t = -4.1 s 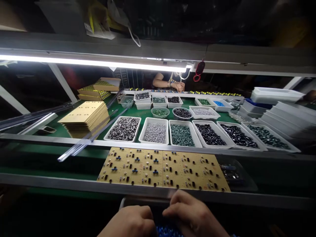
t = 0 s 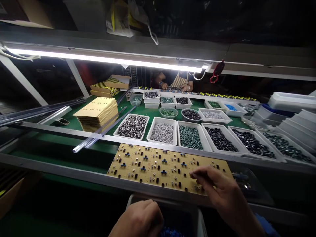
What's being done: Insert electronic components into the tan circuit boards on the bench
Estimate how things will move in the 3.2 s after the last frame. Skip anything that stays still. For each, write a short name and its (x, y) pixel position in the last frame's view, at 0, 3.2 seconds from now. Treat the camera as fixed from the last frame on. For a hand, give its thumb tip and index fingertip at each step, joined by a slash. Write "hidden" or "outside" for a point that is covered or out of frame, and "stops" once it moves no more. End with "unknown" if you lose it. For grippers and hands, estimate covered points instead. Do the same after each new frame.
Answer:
small blue component: (192, 175) (185, 176)
left hand: (149, 222)/(157, 227) (159, 229)/(159, 231)

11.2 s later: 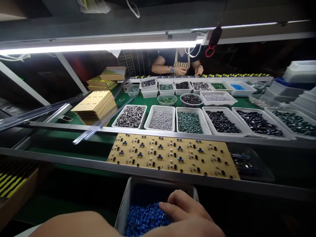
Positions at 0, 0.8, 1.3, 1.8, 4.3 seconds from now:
right hand: (160, 206)/(169, 213) (212, 160)/(209, 163) (211, 158)/(207, 161) (158, 214)/(167, 219) (226, 140)/(221, 144)

